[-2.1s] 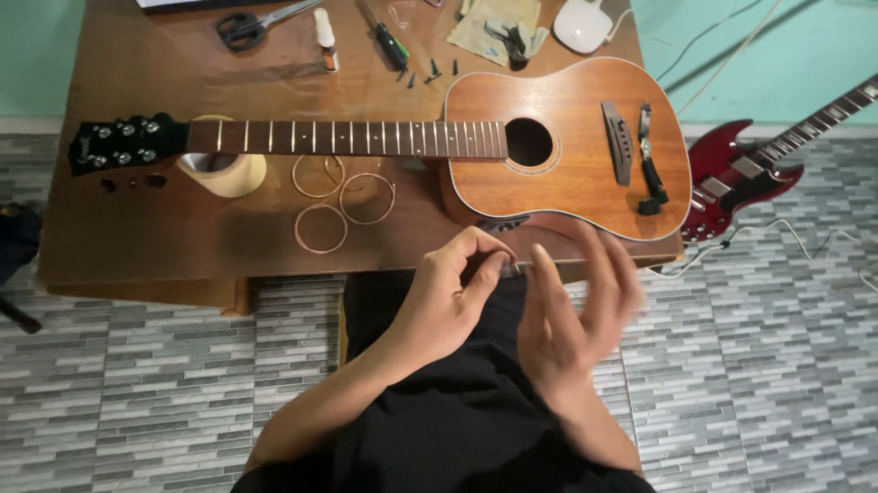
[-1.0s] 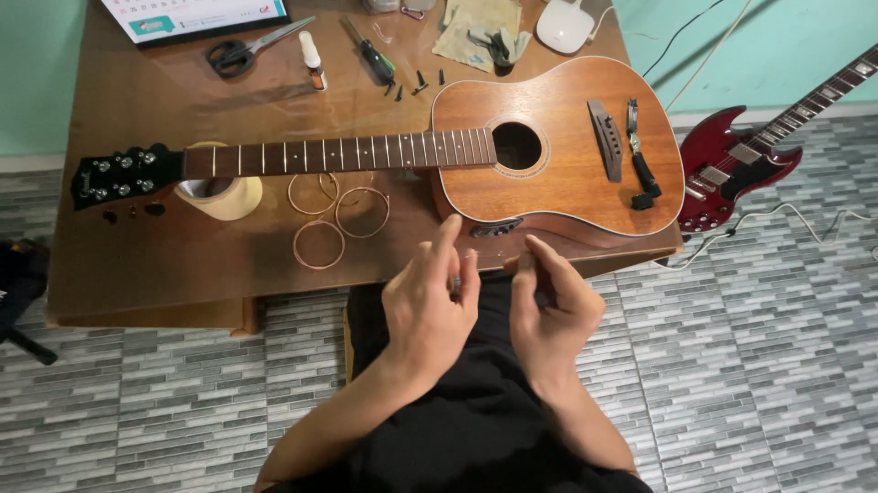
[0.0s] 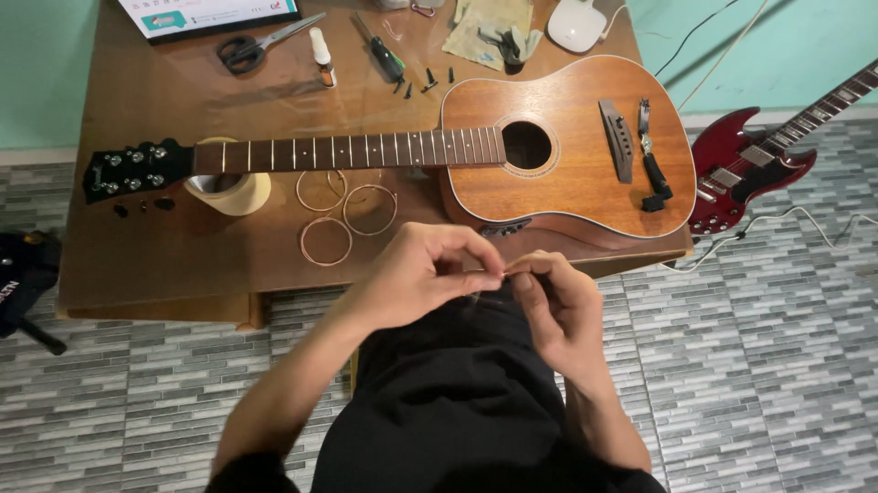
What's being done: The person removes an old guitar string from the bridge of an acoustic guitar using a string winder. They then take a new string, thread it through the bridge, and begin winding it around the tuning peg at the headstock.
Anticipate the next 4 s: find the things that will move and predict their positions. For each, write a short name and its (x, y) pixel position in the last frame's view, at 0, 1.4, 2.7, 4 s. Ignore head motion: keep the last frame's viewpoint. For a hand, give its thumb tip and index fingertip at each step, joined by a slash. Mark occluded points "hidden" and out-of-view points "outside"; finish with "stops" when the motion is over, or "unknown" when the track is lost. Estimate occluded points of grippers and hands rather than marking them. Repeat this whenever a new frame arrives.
thin silver coiled guitar string: (499, 285) (498, 295) (492, 301) (484, 297)
left hand: (498, 288)/(502, 269) (491, 275)/(489, 254) (485, 278)/(494, 281) (468, 290)/(487, 287)
right hand: (519, 269)/(501, 271) (526, 265)/(522, 278) (515, 269)/(504, 278) (494, 283)/(491, 289)

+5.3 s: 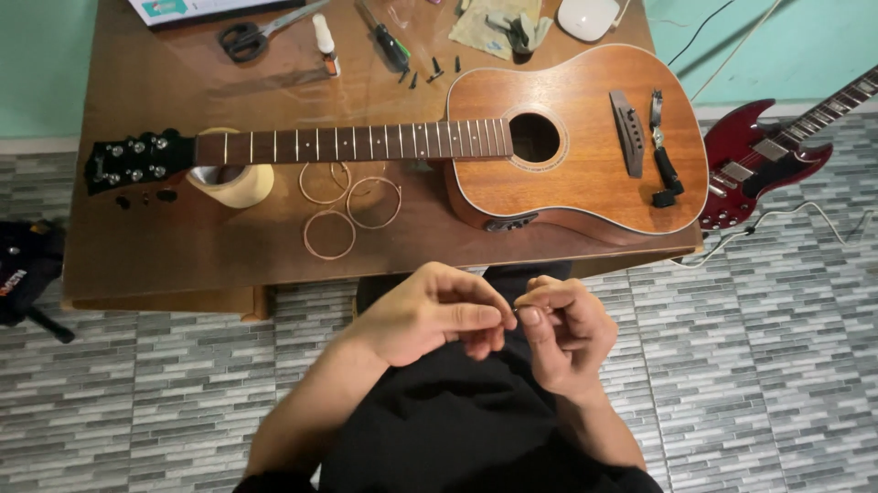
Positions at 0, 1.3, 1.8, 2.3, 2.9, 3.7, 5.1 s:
thin silver coiled guitar string: (513, 315) (505, 304) (503, 303) (481, 302) (484, 309) (481, 279) (498, 284)
left hand: (500, 315)/(511, 316) (497, 306)/(512, 311) (488, 299)/(504, 307) (478, 304)/(475, 306) (472, 312)/(484, 322) (442, 257)/(458, 285) (496, 245)/(464, 275)
right hand: (527, 303)/(517, 308) (517, 298)/(511, 309) (508, 297)/(506, 309) (483, 301)/(485, 303) (490, 313)/(491, 319) (506, 269)/(501, 263) (514, 269)/(503, 263)

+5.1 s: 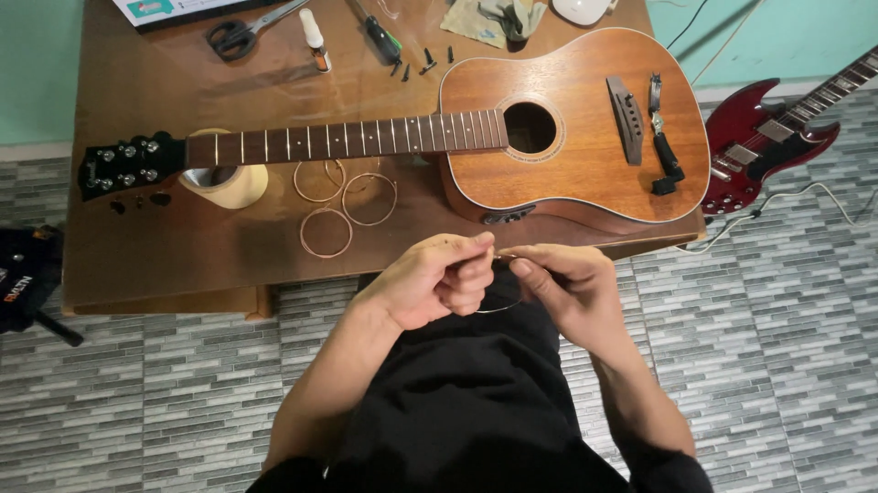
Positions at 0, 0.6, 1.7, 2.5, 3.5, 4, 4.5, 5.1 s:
thin silver coiled guitar string: (494, 281) (467, 240) (423, 211) (492, 290) (435, 199) (488, 254) (486, 267) (482, 247)
left hand: (492, 240)/(459, 272) (419, 217)/(428, 238) (383, 218)/(407, 234) (485, 247)/(477, 272) (402, 187)/(416, 203) (485, 241)/(489, 265) (473, 231)/(478, 251) (454, 220)/(459, 239)
right hand: (510, 265)/(498, 259) (512, 235)/(505, 224) (497, 289)/(490, 264) (496, 256)/(483, 249) (520, 252)/(510, 239) (493, 268)/(490, 270) (492, 241)/(485, 234) (513, 230)/(491, 232)

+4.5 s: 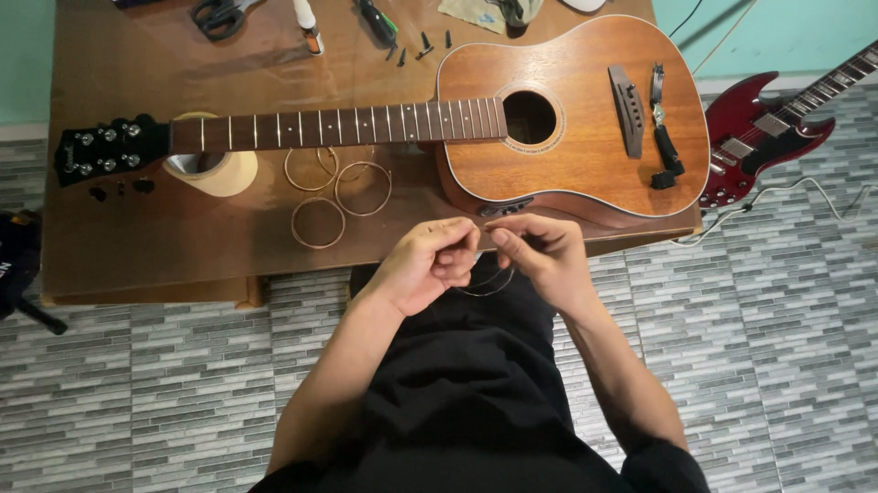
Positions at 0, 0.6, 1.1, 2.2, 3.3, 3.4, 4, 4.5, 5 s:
thin silver coiled guitar string: (483, 262) (480, 241) (479, 243) (486, 244) (446, 204) (452, 204) (468, 224) (485, 236) (485, 237)
left hand: (471, 225)/(476, 246) (451, 213)/(456, 233) (456, 218)/(476, 237) (443, 217)/(458, 232) (406, 199)/(411, 215) (415, 202)/(423, 219) (434, 211)/(452, 213) (460, 228)/(477, 227) (467, 248)/(481, 189)
right hand: (490, 236)/(483, 228) (512, 224)/(489, 226) (493, 226)/(483, 209) (520, 224)/(499, 222) (518, 240)/(521, 221) (503, 249)/(498, 238) (489, 246)/(482, 237) (498, 238)/(495, 238) (494, 240)/(493, 241)

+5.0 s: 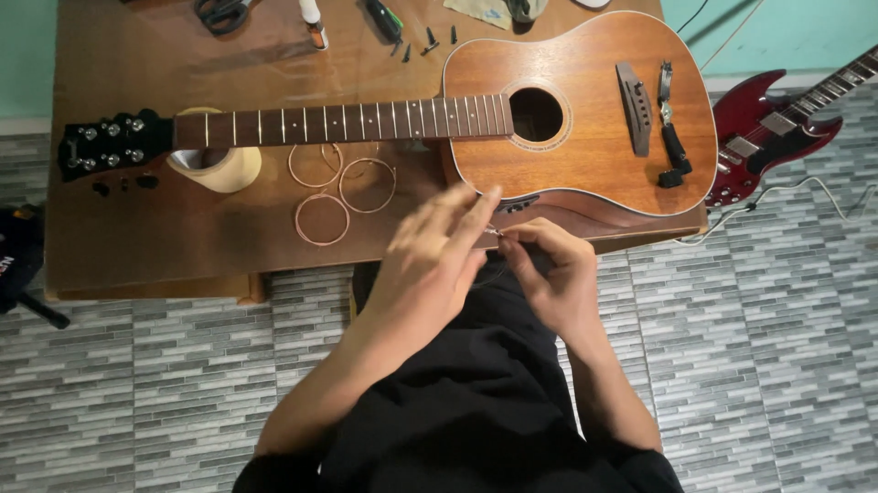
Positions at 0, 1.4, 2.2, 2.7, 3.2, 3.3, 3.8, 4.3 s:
thin silver coiled guitar string: (491, 236) (462, 230) (468, 242) (474, 232) (476, 247) (481, 247) (483, 242) (489, 257)
left hand: (473, 247)/(488, 187) (436, 201)/(443, 220) (465, 198)/(478, 228) (450, 194)/(454, 230) (476, 215)/(479, 247) (481, 227)/(485, 253) (485, 235)/(497, 210) (457, 207)/(478, 201)
right hand: (500, 238)/(499, 239) (561, 208)/(553, 195) (477, 215)/(472, 221) (518, 213)/(502, 195) (487, 220)/(481, 219) (485, 223)/(484, 226) (495, 219)/(494, 223) (502, 226)/(499, 234)

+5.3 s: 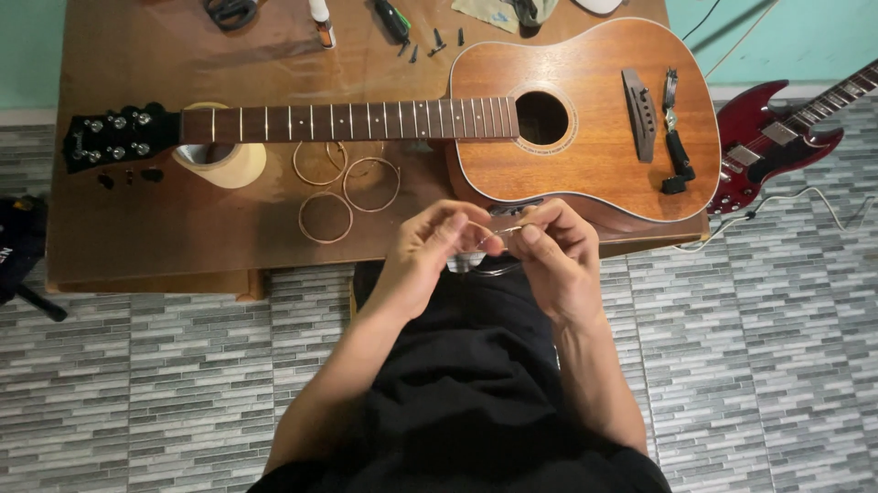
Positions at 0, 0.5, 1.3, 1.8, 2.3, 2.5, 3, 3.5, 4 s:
thin silver coiled guitar string: (494, 246) (497, 256) (492, 271) (487, 272) (484, 263) (483, 263) (484, 271) (481, 254) (487, 255)
left hand: (463, 214)/(488, 212) (488, 263)/(492, 261) (477, 252)/(483, 235) (478, 252)/(484, 252) (468, 233)/(465, 228) (471, 232)/(472, 242) (474, 241)/(476, 250) (471, 231)/(482, 233) (458, 226)/(476, 229)
right hand: (522, 228)/(517, 232) (513, 233)/(505, 232) (496, 238)/(496, 236) (497, 249)/(495, 248) (494, 242)/(494, 244) (488, 241)/(491, 237) (499, 236)/(497, 235) (503, 222)/(498, 221) (507, 225)/(502, 223)

